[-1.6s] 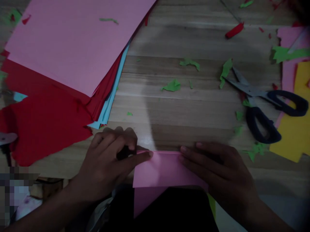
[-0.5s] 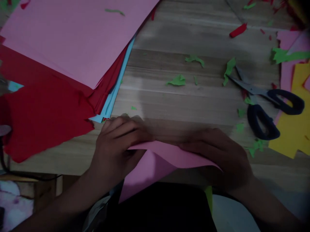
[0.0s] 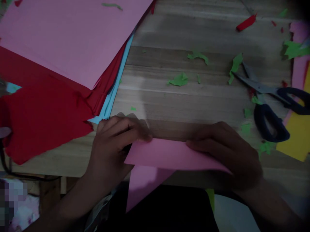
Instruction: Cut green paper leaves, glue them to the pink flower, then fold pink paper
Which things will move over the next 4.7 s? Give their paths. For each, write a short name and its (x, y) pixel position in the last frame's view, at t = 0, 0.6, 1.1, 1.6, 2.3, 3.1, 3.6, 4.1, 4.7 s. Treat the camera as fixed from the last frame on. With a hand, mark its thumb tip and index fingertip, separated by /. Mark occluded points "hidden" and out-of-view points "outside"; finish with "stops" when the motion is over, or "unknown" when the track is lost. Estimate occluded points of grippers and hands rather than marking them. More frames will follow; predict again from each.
folded pink paper sheet: (167, 158) (164, 162) (178, 161) (179, 163) (183, 158) (181, 158) (168, 156) (164, 161) (165, 200)
left hand: (146, 137)/(150, 143) (132, 143)/(147, 144) (155, 172)/(173, 158) (157, 169)/(175, 158) (166, 176)/(177, 163) (164, 176)/(178, 158) (148, 168)/(158, 151) (130, 180)/(160, 161) (141, 210)/(136, 195)
right hand: (199, 152)/(189, 150) (199, 159)/(180, 150) (201, 163)/(179, 155) (200, 164)/(180, 158) (200, 172)/(188, 155) (181, 173)/(191, 143) (180, 168)/(185, 141) (177, 174)/(182, 144) (204, 168)/(208, 146)

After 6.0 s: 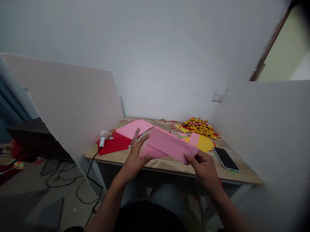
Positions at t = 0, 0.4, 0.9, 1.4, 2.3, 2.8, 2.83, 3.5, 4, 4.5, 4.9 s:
folded pink paper sheet: (167, 145) (171, 152) (165, 164) (165, 166) (167, 171) (166, 170) (166, 170) (166, 157) (156, 158) stops
left hand: (154, 155)/(150, 136) (161, 156)/(160, 145) (158, 155)/(155, 149) (150, 151)/(149, 162) (157, 161)/(155, 156) (159, 160)/(156, 161) (160, 161)/(156, 161) (159, 159)/(159, 160) (150, 152)/(151, 142) (156, 158)/(158, 152) (153, 160)/(152, 149)
right hand: (184, 153)/(186, 160) (183, 153)/(184, 153) (179, 158)/(184, 165) (186, 156)/(191, 170) (177, 167)/(175, 164) (177, 165)/(174, 163) (177, 165)/(174, 163) (173, 165)/(174, 166) (160, 147)/(163, 150) (162, 147)/(162, 145) (161, 150)/(163, 147)

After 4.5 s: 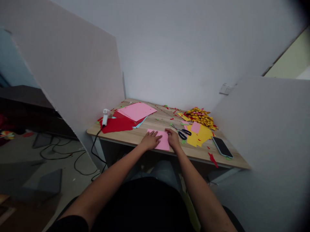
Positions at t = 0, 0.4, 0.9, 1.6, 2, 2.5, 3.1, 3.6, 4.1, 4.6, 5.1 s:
folded pink paper sheet: (161, 140) (159, 140) (159, 140) (156, 141) (155, 138) stops
left hand: (159, 141)/(161, 136) (157, 143)/(155, 133) (155, 142)/(156, 132) (168, 145)/(166, 140) (163, 142)/(164, 138) (167, 141)/(166, 133) stops

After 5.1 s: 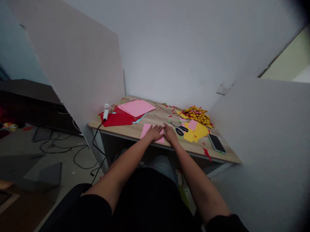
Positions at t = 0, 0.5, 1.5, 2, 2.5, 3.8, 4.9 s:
left hand: (164, 136)/(163, 129) (164, 136)/(163, 129) (164, 135)/(161, 122) (163, 135)/(162, 128) stops
right hand: (166, 132)/(164, 124) (166, 132)/(163, 124) (164, 131)/(162, 124) (166, 132)/(164, 124) (167, 132)/(162, 126) (167, 132)/(164, 128) (168, 138)/(163, 130)

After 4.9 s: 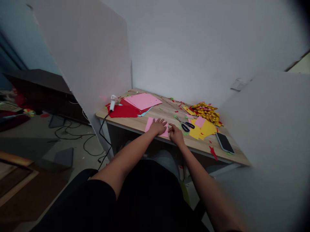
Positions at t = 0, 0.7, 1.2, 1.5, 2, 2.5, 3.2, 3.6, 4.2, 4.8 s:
right hand: (173, 132)/(168, 124) (169, 128)/(168, 120) (173, 138)/(169, 128) (172, 130)/(170, 120) (170, 133)/(167, 125) (173, 138)/(169, 127) (170, 136)/(165, 128) (173, 140)/(170, 131) (169, 127)/(167, 121) (171, 136)/(167, 130)

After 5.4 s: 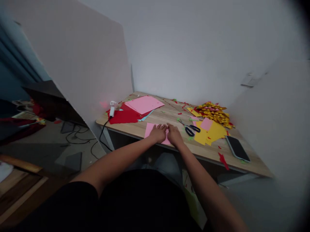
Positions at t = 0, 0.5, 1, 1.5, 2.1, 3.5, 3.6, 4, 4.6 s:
left hand: (167, 132)/(169, 127) (168, 133)/(169, 128) (170, 135)/(170, 128) (169, 135)/(169, 128) (170, 135)/(169, 128) (163, 132)/(163, 125) (162, 132)/(162, 125) (163, 132)/(163, 125) (168, 134)/(168, 127)
right hand: (171, 133)/(168, 124) (173, 143)/(170, 135) (172, 131)/(170, 124) (173, 140)/(169, 132) (172, 129)/(170, 122) (173, 133)/(173, 130) (171, 132)/(174, 130) (171, 131)/(173, 131) (171, 132)/(172, 134)

